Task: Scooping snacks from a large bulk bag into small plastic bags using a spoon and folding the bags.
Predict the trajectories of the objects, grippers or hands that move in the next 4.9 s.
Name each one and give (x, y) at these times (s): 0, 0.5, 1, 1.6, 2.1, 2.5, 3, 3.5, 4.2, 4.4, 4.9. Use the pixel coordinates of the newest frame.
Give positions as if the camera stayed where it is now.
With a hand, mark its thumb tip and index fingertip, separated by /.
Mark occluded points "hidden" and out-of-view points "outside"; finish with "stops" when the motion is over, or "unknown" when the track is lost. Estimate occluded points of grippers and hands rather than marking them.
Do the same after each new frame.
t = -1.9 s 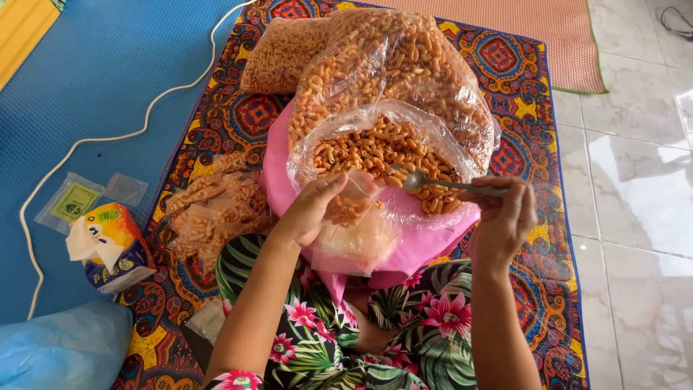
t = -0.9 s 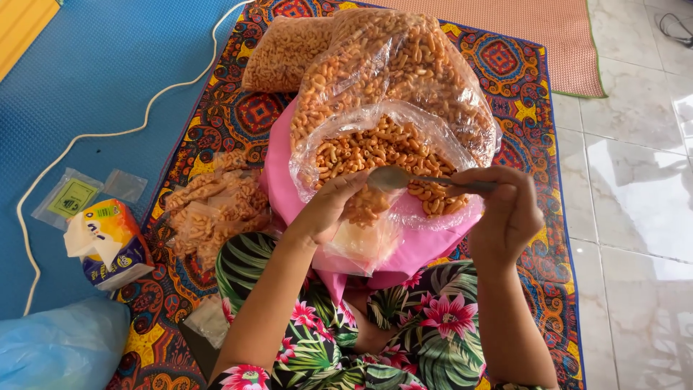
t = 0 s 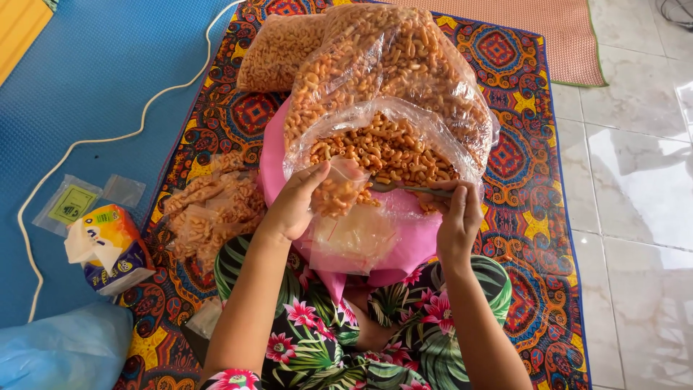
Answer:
metal spoon: (417, 188) (431, 184) (418, 167) (430, 158) (439, 165) (432, 198) (444, 186) (427, 166) (411, 181) (430, 172) (446, 163)
small clear plastic snack bag: (339, 188) (344, 190) (362, 193) (363, 188) (358, 189) (346, 191) (352, 196) (363, 198) (372, 185) (386, 188) (396, 193)
left hand: (329, 161)/(343, 179) (335, 164)/(345, 183) (355, 160)/(371, 171) (356, 156)/(373, 169) (348, 161)/(368, 169) (336, 157)/(349, 170) (344, 170)/(351, 176) (359, 167)/(368, 168) (364, 157)/(383, 151) (372, 161)/(391, 152) (390, 164)/(407, 162)
right hand: (466, 188)/(443, 188) (509, 187)/(483, 182) (502, 151)/(468, 149) (515, 167)/(479, 153) (536, 170)/(497, 158) (495, 190)/(466, 190) (520, 187)/(492, 183) (514, 155)/(481, 153) (481, 184)/(450, 181) (515, 173)/(483, 166) (513, 135)/(482, 141)

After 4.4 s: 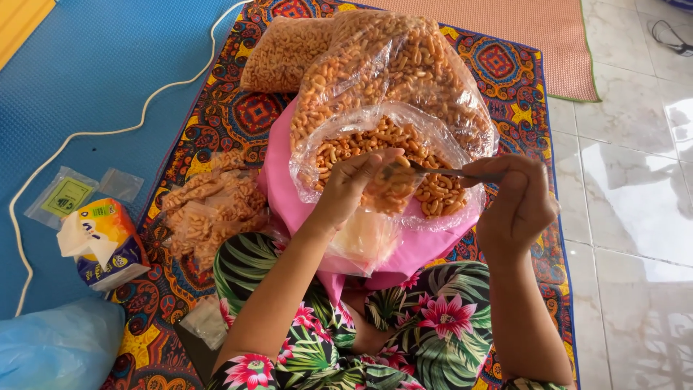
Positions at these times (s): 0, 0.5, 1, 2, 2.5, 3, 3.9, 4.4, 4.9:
metal spoon: (439, 172) (455, 164) (452, 164) (439, 269) (433, 312) (424, 309) (408, 304) (419, 300) (413, 289)
small clear plastic snack bag: (391, 187) (401, 192) (399, 183) (403, 228) (397, 280) (391, 305) (245, 269) (178, 213) (181, 217)
left hand: (379, 160)/(398, 152) (396, 164)/(413, 163) (391, 156)/(404, 159) (409, 210)/(423, 215) (400, 267)/(399, 261) (413, 303)/(408, 291) (229, 260)/(229, 253) (185, 209)/(170, 203) (326, 224)/(311, 210)
right hand: (523, 176)/(490, 168) (523, 139)/(491, 144) (526, 167)/(503, 164) (413, 229)/(414, 225) (431, 267)/(414, 269) (413, 296)/(415, 297) (391, 296)/(386, 293) (405, 276)/(398, 281) (394, 270)/(389, 272)

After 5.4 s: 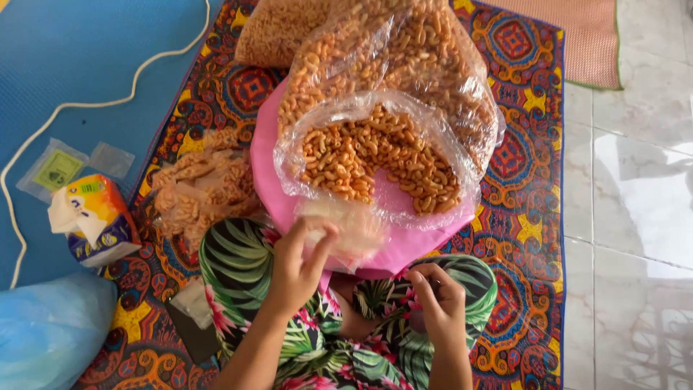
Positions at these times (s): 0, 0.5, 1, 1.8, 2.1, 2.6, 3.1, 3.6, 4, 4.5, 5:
small clear plastic snack bag: (338, 230) (365, 308) (391, 259) (381, 255) (374, 260) (359, 257) (382, 235) (392, 232) (387, 231) (413, 234) (402, 237)
left hand: (339, 234)/(337, 228) (372, 305)/(382, 278) (361, 286)/(364, 278) (371, 296)/(379, 294) (371, 296)/(371, 298) (381, 293)/(370, 291) (394, 262)/(392, 260) (394, 259)/(393, 258) (398, 263)/(398, 256) (402, 265)/(400, 267) (393, 266)/(395, 263)
right hand: (415, 277)/(408, 277) (386, 307)/(388, 304) (426, 272)/(426, 269) (384, 298)/(381, 294) (368, 311)/(375, 288) (380, 295)/(379, 286) (400, 268)/(402, 260) (401, 266)/(402, 258) (404, 264)/(408, 257) (398, 270)/(405, 269) (397, 270)/(402, 269)

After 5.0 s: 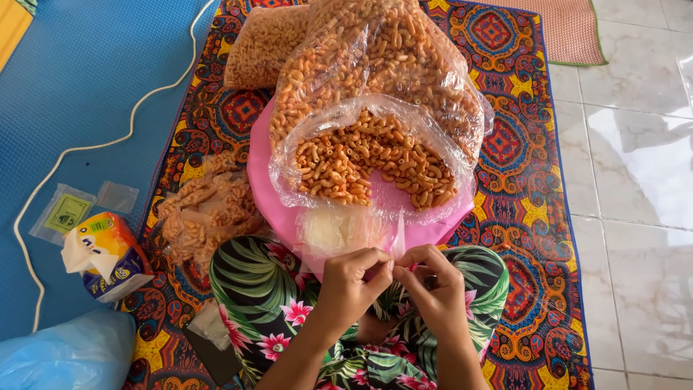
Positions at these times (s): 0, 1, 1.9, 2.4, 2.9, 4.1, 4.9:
metal spoon: hidden hidden hidden hidden (457, 193) (417, 185) (426, 169)
small clear plastic snack bag: (396, 238) (408, 267) (371, 323) (377, 316) (343, 274) (340, 224) (362, 206)
left hand: (389, 268)/(391, 265) (406, 275)/(405, 277) (379, 313)/(394, 308) (381, 312)/(398, 302) (345, 262)/(367, 256) (331, 210)/(350, 200) (362, 181)/(374, 194)
right hand: (395, 272)/(400, 271) (426, 275)/(425, 264) (383, 335)/(384, 316) (392, 316)/(388, 306) (472, 211)/(457, 210) (463, 191)/(446, 195) (471, 147)/(455, 150)

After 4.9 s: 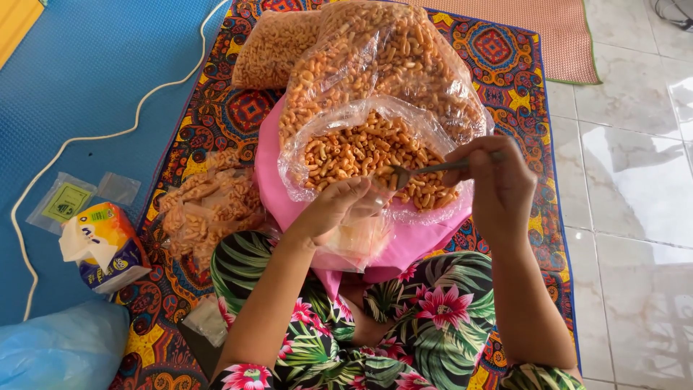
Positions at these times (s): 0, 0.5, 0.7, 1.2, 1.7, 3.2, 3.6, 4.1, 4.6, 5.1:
metal spoon: (433, 168) (431, 170) (438, 169) (437, 200) (424, 186) (414, 186) (447, 189) (420, 183) (446, 179) (431, 182)
small clear plastic snack bag: (366, 204) (369, 204) (371, 205) (351, 198) (353, 198) (382, 207) (370, 208) stops
left hand: (368, 179)/(378, 193) (364, 180)/(370, 199) (366, 181)/(372, 210) (342, 182)/(351, 195) (346, 177)/(356, 191) (391, 192)/(394, 194) (373, 201)/(376, 192) (362, 189)/(355, 192) (364, 186)/(364, 188) (370, 185)/(372, 188)
right hand: (478, 148)/(462, 152) (473, 156)/(458, 158) (487, 153)/(469, 157) (503, 192)/(475, 198) (482, 189)/(463, 190) (442, 167)/(423, 177) (535, 185)/(512, 178) (473, 184)/(451, 184) (523, 179)/(499, 177) (502, 159)/(475, 165)

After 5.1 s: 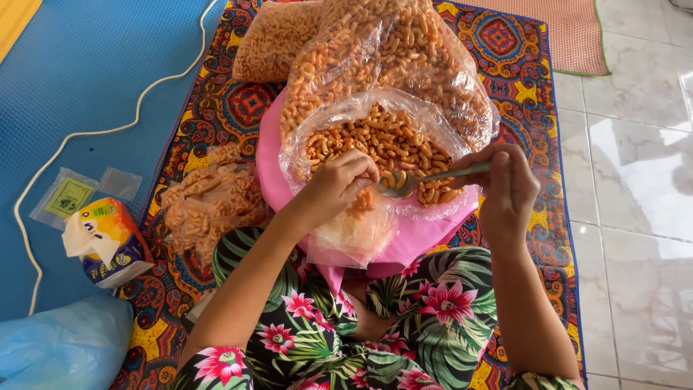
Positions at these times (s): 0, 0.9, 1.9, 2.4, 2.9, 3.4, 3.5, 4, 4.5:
metal spoon: (433, 177) (433, 197) (445, 167) (435, 158) (423, 150) (459, 152) (485, 165) (416, 184) (429, 176)
small clear plastic snack bag: (367, 199) (350, 204) (357, 197) (368, 188) (400, 162) (399, 169) (385, 174) (338, 210) (349, 204)
left hand: (372, 179)/(373, 182) (331, 189)/(334, 189) (348, 183)/(353, 185) (376, 166)/(380, 167) (400, 136)/(402, 140) (389, 151)/(388, 148) (366, 163)/(370, 163) (332, 191)/(334, 191) (351, 181)/(351, 182)
right hand: (507, 153)/(479, 158) (496, 159)/(470, 171) (516, 160)/(492, 161) (509, 129)/(482, 135) (455, 135)/(438, 140) (550, 158)/(520, 151) (592, 163)/(568, 159) (467, 179)/(443, 180) (497, 177)/(475, 175)

